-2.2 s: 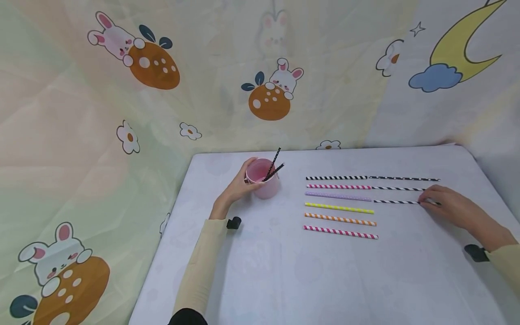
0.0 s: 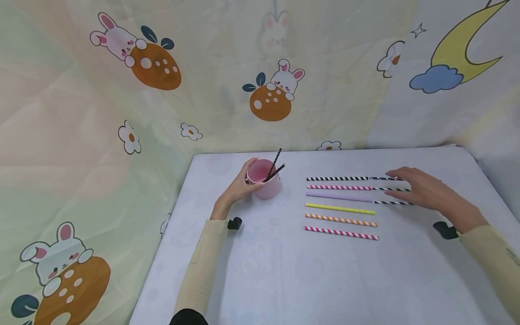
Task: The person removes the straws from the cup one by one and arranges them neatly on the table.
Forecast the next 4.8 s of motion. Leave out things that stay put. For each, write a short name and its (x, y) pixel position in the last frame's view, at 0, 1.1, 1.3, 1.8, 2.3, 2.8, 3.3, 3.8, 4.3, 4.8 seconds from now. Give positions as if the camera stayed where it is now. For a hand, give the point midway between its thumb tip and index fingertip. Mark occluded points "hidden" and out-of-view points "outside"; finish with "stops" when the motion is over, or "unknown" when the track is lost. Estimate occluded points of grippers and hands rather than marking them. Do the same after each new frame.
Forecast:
right hand: (390, 185) (334, 164) (327, 162) (308, 159) (288, 155) (272, 165) (266, 167) (270, 167) (269, 168) (278, 155)

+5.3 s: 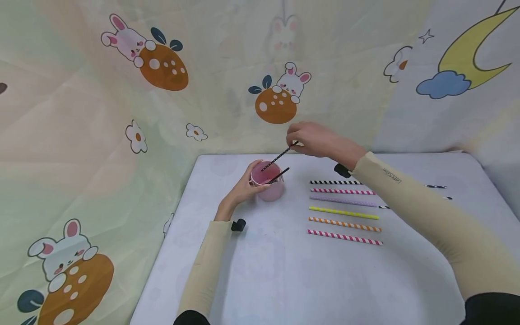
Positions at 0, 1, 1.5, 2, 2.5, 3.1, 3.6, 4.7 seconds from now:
black straw with small white dots: (279, 156) (335, 159) (351, 170) (367, 180) (393, 194) (434, 217) (430, 223) (425, 226)
right hand: (294, 150) (350, 160) (367, 172) (382, 184) (407, 200) (445, 221) (444, 229) (434, 214)

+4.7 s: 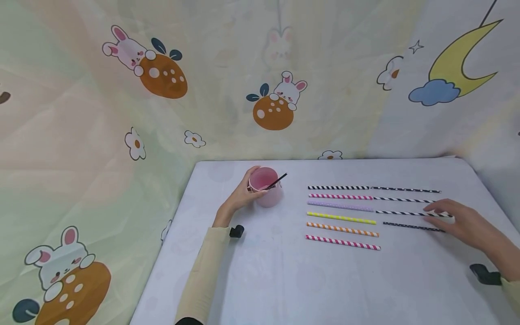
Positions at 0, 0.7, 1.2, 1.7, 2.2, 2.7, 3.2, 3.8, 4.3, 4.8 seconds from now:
right hand: (429, 217) (401, 207) (383, 198) (356, 192) (336, 187) (313, 182) (296, 178) (277, 183) stops

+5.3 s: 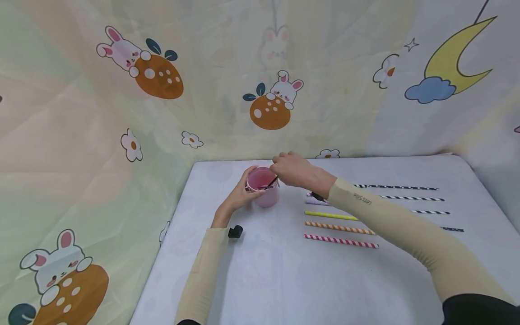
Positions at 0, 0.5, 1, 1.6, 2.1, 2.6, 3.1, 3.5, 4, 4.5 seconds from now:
plain black straw: (273, 181) (275, 178) (282, 175) (295, 167) (316, 174) (341, 186) (360, 194) (371, 199) (388, 209) (407, 220)
right hand: (279, 175) (288, 172) (297, 168) (314, 165) (335, 174) (359, 186) (378, 196) (388, 202) (407, 212) (424, 224)

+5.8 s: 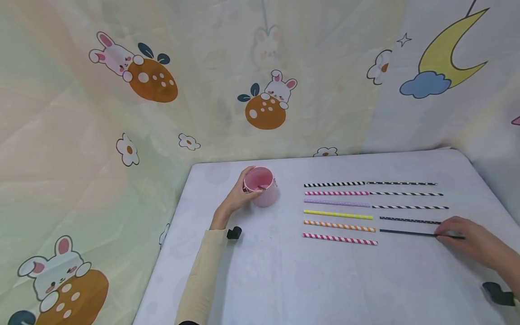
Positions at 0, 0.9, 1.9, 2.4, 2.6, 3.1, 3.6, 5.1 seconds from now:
right hand: (444, 240) (442, 239) (436, 227) (418, 216) (409, 209) (378, 191) (343, 184) (268, 192)

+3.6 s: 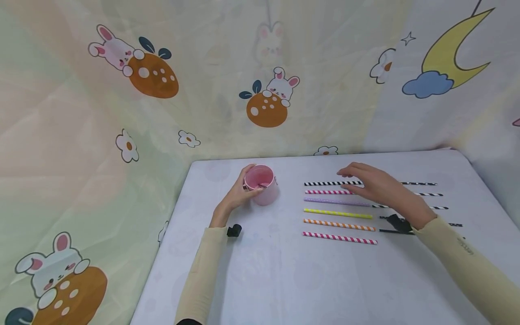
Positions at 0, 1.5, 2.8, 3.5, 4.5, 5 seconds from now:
short thin gray straw: (263, 185) (263, 185) (262, 186) (263, 184) (293, 164) (326, 165)
right hand: (344, 184) (268, 190) (266, 190) (268, 187) (297, 171) (332, 171)

